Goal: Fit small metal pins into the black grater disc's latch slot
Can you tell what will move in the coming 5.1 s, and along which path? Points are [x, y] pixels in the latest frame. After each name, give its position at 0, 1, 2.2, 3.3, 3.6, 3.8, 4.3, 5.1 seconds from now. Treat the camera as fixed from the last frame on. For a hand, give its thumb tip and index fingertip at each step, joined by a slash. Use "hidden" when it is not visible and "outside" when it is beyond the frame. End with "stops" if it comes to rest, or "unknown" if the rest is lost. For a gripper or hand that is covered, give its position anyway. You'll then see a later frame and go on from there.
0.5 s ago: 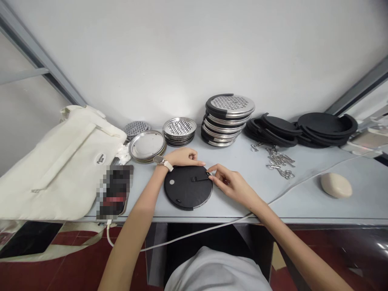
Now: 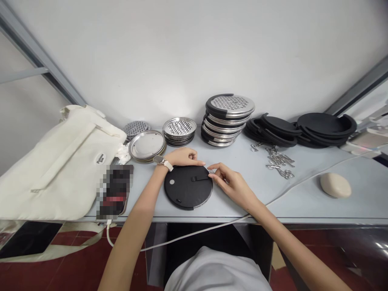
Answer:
left hand: [203, 165]/[192, 163] [203, 166]/[191, 163] [205, 166]/[192, 163] [206, 163]/[191, 164] [201, 162]/[199, 158] [205, 159]/[195, 162] [206, 154]/[194, 163] [205, 155]/[194, 163]

